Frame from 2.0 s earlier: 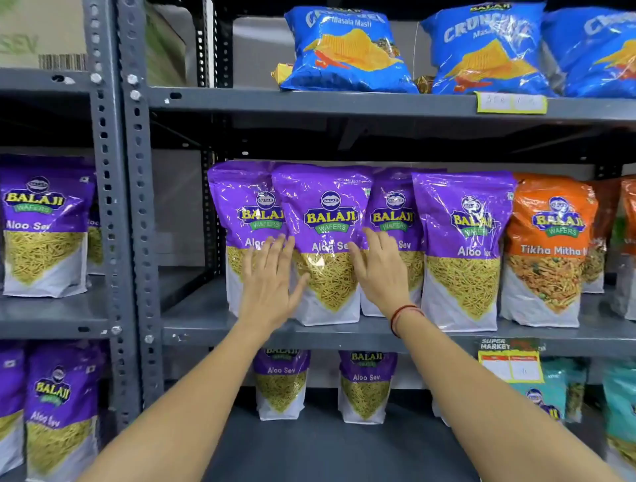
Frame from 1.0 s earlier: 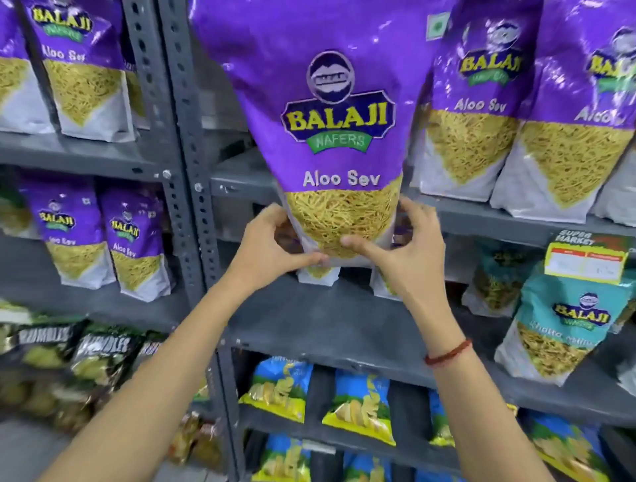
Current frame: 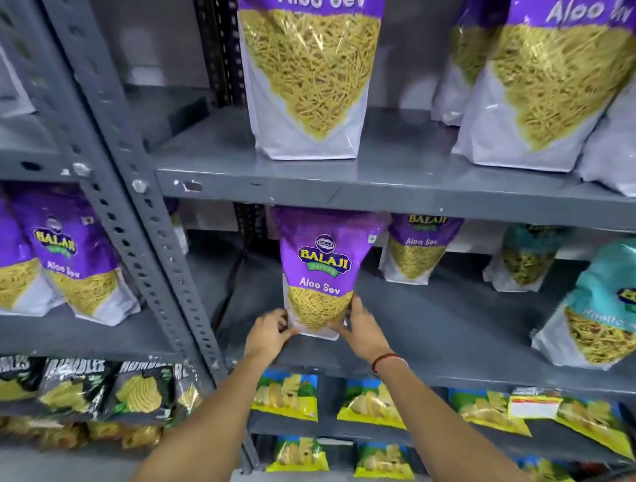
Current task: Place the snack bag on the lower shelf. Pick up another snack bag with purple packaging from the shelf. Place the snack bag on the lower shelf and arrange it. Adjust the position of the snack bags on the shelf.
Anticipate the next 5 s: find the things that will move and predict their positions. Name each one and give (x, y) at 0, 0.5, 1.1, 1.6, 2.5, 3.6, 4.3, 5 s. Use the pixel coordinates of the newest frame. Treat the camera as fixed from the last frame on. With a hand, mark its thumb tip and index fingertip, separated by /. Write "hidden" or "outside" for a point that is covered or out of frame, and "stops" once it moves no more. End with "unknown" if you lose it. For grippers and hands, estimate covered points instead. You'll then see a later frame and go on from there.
purple Balaji Aloo Sev bag: (552, 65) (552, 65) (552, 65) outside (570, 255) (427, 285) (427, 290) (427, 290)
purple Balaji Aloo Sev bag: (465, 60) (465, 60) (465, 60) (465, 60) (465, 60) (465, 60) (465, 60) (500, 36)
left hand: (301, 331)/(290, 325) (316, 311)/(308, 305) (596, 145)/(580, 104) outside (478, 351)/(459, 280) (399, 322)/(386, 301) (502, 143)/(470, 83) (506, 178)/(478, 126)
right hand: (326, 322)/(343, 302) (343, 295)/(356, 272) outside outside (510, 358)/(539, 322) (450, 310)/(467, 294) (571, 134)/(631, 89) (560, 173)/(554, 118)

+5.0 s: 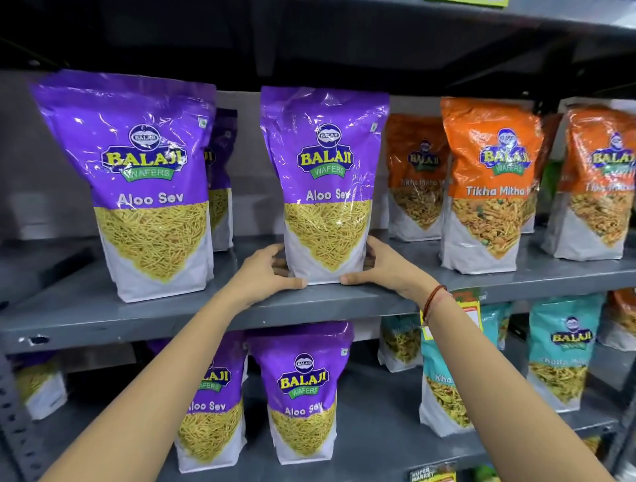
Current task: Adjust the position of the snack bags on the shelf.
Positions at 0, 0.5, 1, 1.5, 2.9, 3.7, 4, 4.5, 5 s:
purple Balaji Aloo Sev bag: (212, 403) (212, 403) (212, 403) (212, 403) (212, 403) (212, 392) (202, 397) (189, 395) (189, 395)
purple Balaji Aloo Sev bag: (325, 187) (334, 186) (331, 186) (332, 251) stops
left hand: (310, 290)/(297, 253) (309, 287)/(308, 253) (309, 286)/(304, 257) (203, 264)/(198, 241) (100, 363)/(94, 340) (183, 473)/(176, 444) outside/(169, 458) outside/(176, 463) (280, 465)/(262, 419)
right hand: (336, 284)/(344, 243) (349, 289)/(354, 248) (344, 287)/(349, 246) (334, 238)/(347, 230) (211, 324)/(219, 318) (202, 469)/(241, 433) (199, 479)/(230, 442) (263, 472)/(283, 465) (306, 460)/(331, 407)

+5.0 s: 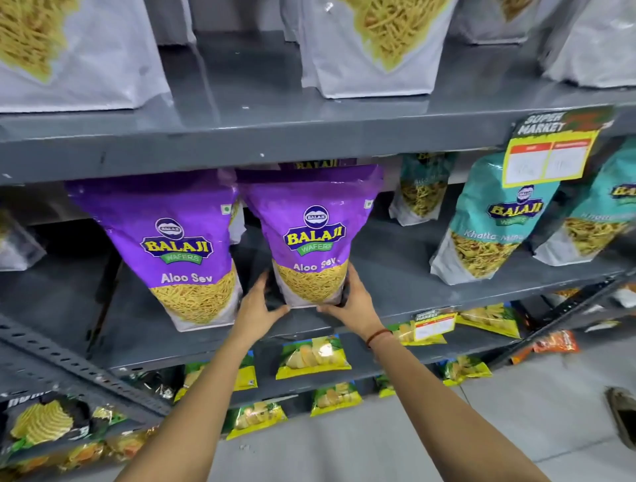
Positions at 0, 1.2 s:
purple Balaji Aloo Sev bag: (312, 238) (345, 236)
left hand: (289, 310)/(266, 271) (328, 309)/(308, 291)
right hand: (316, 307)/(341, 261) (356, 311)/(372, 271)

